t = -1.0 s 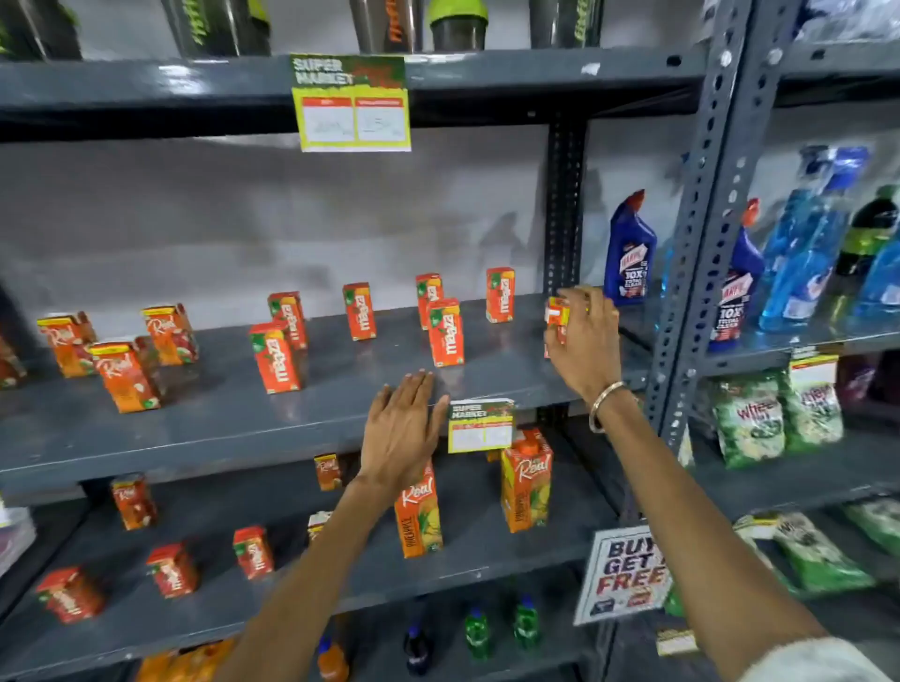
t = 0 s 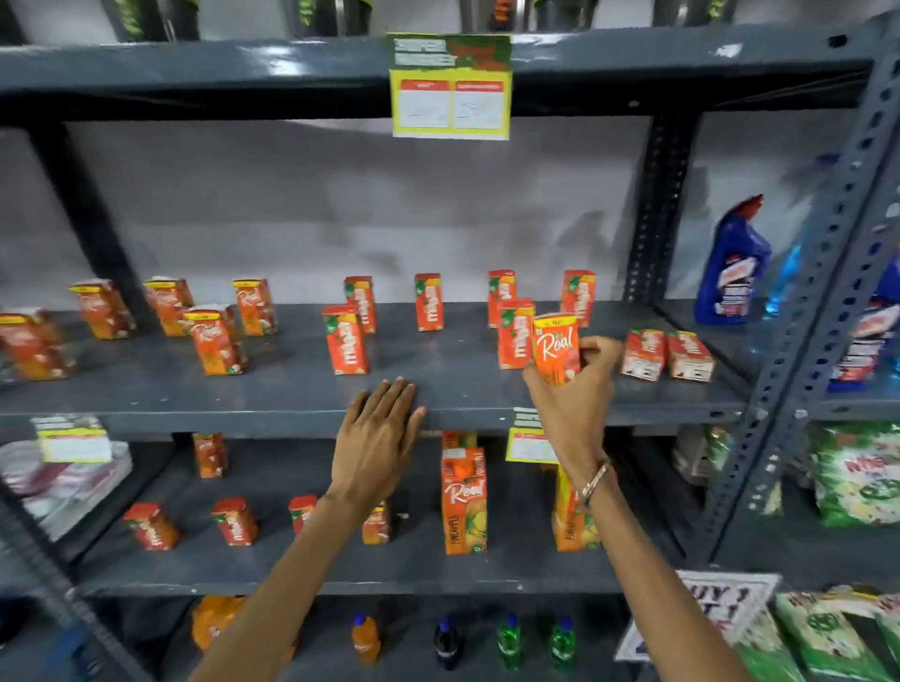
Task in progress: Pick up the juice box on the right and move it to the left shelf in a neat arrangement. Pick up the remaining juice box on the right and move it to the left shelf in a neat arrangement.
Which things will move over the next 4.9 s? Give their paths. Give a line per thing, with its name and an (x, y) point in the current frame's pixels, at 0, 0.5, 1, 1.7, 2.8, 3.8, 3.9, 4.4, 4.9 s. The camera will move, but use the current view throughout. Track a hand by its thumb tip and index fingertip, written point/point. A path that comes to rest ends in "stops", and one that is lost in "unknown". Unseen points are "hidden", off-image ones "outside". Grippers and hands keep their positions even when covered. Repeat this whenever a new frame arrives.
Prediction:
small orange Real juice box: (557, 349) (279, 361) (112, 360) (88, 354) (51, 357) stops
small red Maaza juice box: (643, 354) (643, 354) (643, 354) (643, 354) (643, 354) (563, 347) (538, 350) (405, 341) (379, 340)
left hand: (420, 410)/(409, 391) (196, 430)/(197, 411) (29, 446)/(42, 422) outside/(18, 414) (405, 411)/(399, 396) (428, 411)/(415, 387) (416, 407)/(403, 388) (395, 413)/(384, 394) (366, 414)/(357, 388)
right hand: (527, 363)/(578, 347) (209, 385)/(262, 332) (31, 366)/(85, 336) (7, 367)/(60, 333) (490, 353)/(503, 351) (536, 364)/(567, 356) (509, 372)/(551, 350) (379, 360)/(426, 338) (400, 364)/(423, 358)

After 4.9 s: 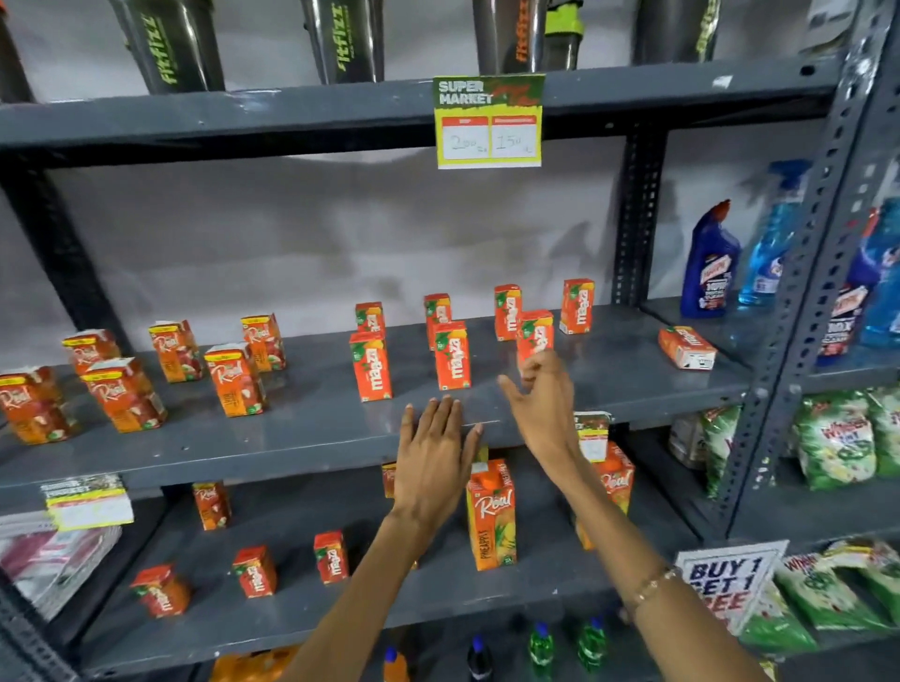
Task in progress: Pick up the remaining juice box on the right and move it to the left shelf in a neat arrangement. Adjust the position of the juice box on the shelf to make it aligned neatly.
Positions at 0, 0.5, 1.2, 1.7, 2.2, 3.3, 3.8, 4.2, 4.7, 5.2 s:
small red Maaza juice box: (451, 356) (451, 356) (451, 356) (451, 356) (451, 356) (451, 356) (469, 346) (474, 355) (523, 349) (523, 349)
small red Maaza juice box: (686, 347) (699, 349) (645, 334) (618, 338) (617, 339) (638, 336) stops
left hand: (476, 429)/(454, 404) (619, 416)/(589, 400) (639, 408)/(612, 394) (646, 361)/(642, 348) (630, 316)/(650, 326) (500, 355)/(470, 349) (450, 329)/(489, 350) (455, 343)/(486, 358) (293, 399)/(307, 388) (88, 383)/(144, 391)
right hand: (500, 380)/(524, 372) (675, 366)/(728, 358) (638, 354)/(671, 335) (639, 349)/(659, 337) (652, 335)/(631, 335) (517, 367)/(531, 345) (468, 354)/(466, 359) (477, 371)/(486, 354) (363, 397)/(359, 359) (148, 409)/(176, 390)

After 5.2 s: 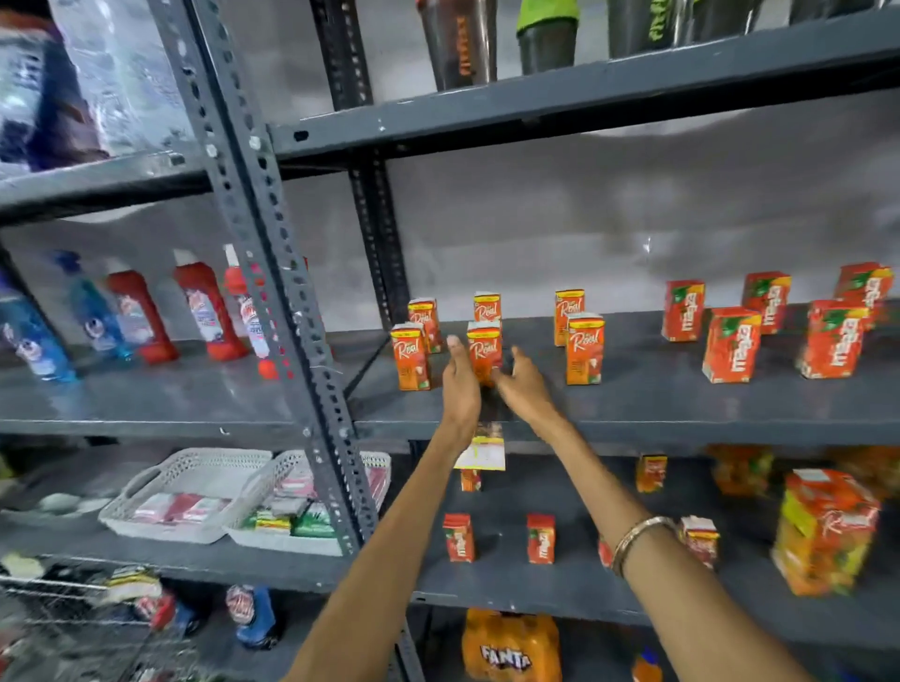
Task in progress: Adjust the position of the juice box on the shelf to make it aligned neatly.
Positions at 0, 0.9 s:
right hand: (491, 367)/(500, 353) (473, 371)/(479, 349)

